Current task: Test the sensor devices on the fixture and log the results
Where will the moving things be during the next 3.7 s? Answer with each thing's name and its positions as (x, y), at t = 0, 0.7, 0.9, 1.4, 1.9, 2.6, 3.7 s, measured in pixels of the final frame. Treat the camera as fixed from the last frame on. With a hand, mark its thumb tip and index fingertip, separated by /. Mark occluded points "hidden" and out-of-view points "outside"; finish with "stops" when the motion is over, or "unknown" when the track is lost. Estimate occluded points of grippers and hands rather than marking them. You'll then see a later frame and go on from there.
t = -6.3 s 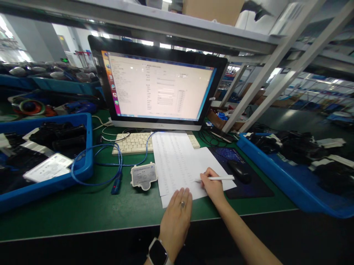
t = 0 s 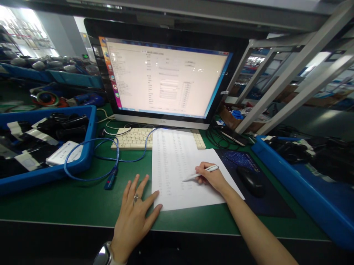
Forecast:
white pen: (202, 173) (202, 171) (202, 171) (200, 168) (200, 168) (197, 165) (211, 163)
right hand: (195, 167)/(199, 174) (193, 167)/(198, 173) (195, 165)/(198, 173) (194, 165)/(196, 169) (194, 167)/(194, 168) (193, 165)/(190, 160) (197, 157)/(199, 158)

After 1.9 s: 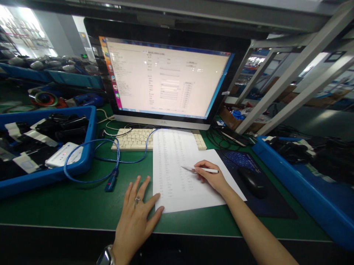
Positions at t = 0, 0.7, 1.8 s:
white pen: (201, 169) (199, 166) (212, 164)
right hand: (195, 168)/(195, 169) (195, 166)/(192, 161) (199, 158)/(200, 159)

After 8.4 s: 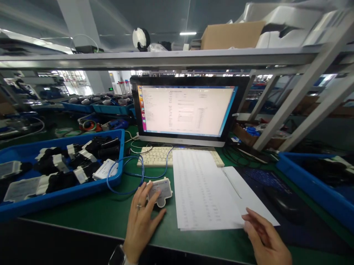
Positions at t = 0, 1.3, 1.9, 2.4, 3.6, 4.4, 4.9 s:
right hand: (245, 223)/(245, 211) (240, 225)/(254, 254) stops

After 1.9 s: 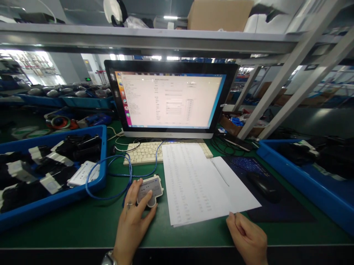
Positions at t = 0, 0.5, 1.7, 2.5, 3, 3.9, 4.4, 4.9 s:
left hand: (151, 203)/(153, 193) (150, 204)/(152, 194) (150, 204)/(153, 194) (151, 204)/(152, 193) (151, 204)/(152, 194) (150, 204)/(152, 192) (121, 200)/(123, 197) (126, 198)/(126, 198)

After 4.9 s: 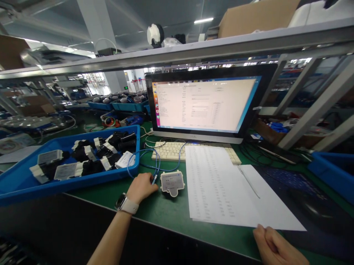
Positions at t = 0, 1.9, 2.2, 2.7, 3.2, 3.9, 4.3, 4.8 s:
blue test cable with connector: (156, 174) (162, 170) (162, 170) (162, 170) (162, 170) (163, 171) (147, 170) (153, 179)
left hand: (154, 185)/(154, 184) (163, 185)/(167, 176) (164, 185)/(167, 175) (165, 186)/(167, 175) (165, 186)/(168, 176) (164, 185)/(167, 175) (149, 185)/(147, 176) unknown

